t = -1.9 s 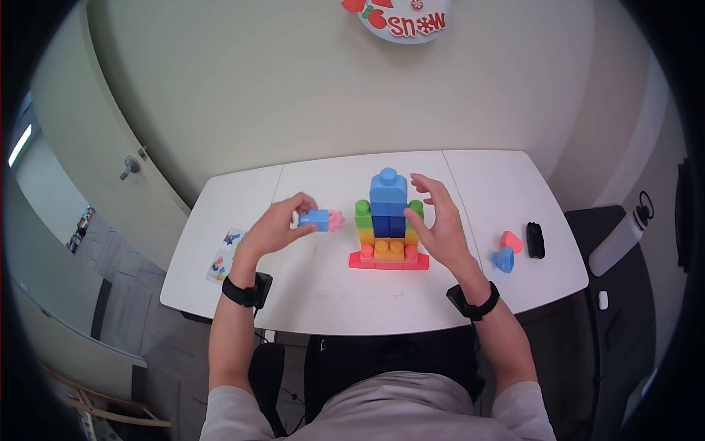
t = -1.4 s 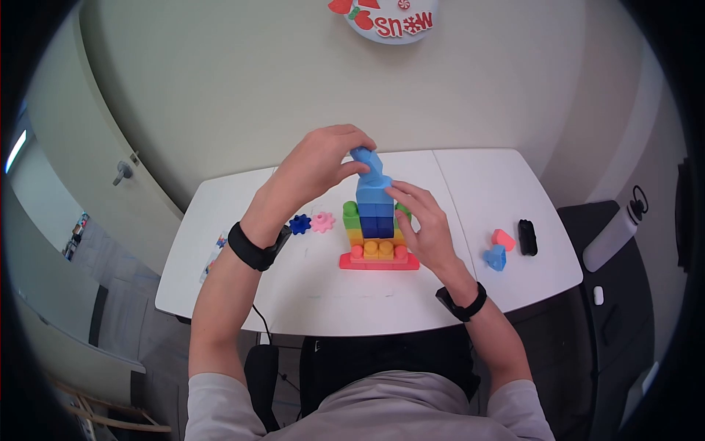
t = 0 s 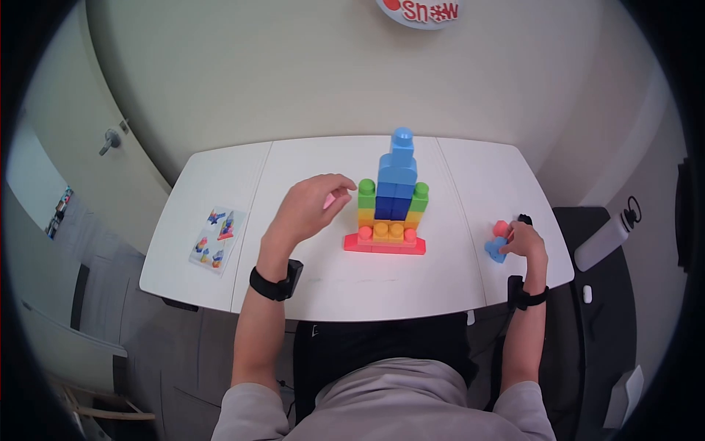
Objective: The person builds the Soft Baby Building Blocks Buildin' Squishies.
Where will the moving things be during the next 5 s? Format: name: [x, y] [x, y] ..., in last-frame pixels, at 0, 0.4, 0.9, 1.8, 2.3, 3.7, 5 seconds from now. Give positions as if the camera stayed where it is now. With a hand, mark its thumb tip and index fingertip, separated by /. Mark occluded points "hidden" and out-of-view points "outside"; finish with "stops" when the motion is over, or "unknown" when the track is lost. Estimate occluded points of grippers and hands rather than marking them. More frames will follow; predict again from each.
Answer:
light blue block with side peg: [496, 249] [495, 249] [428, 237] [387, 225] [389, 226] [407, 219] [407, 219]
coral block with side peg: [501, 228] [501, 228] [501, 228] [499, 231] [499, 232] [411, 238] [403, 223]
dark blue gear: [300, 201] [300, 201] [300, 201] [300, 201] [300, 201] [300, 201] [317, 202]
left hand: [346, 196]/[350, 186] [353, 203]/[356, 196] [411, 252]/[412, 219] [374, 229]/[373, 212] [371, 227]/[372, 217] [403, 240]/[406, 218] [315, 205]/[307, 192]
right hand: [500, 252]/[508, 236] [497, 248]/[505, 238] [441, 236]/[442, 223] [469, 211]/[471, 200] [500, 228]/[504, 217] [420, 246]/[417, 218] [421, 227]/[414, 210]

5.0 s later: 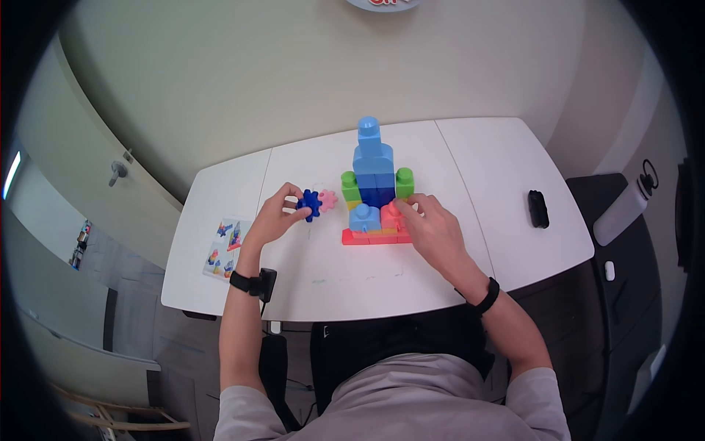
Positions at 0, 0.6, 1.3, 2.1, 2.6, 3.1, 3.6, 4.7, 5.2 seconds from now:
dark blue gear: [310, 204] [355, 242] [361, 229] stops
pink gear: [327, 201] [327, 201] [327, 201] [327, 201] [321, 198] [314, 199] [364, 247] [392, 224] [394, 226]
left hand: [307, 207]/[299, 195] [354, 257]/[356, 229] [361, 242]/[352, 217] [320, 196]/[315, 184] [320, 199]/[314, 189] [318, 202]/[308, 190] [364, 258]/[371, 234] [366, 232]/[364, 181] [369, 228]/[362, 181]
right hand: [413, 217]/[402, 201] [406, 208]/[422, 172] [395, 217]/[407, 181] [455, 190]/[463, 169] unknown

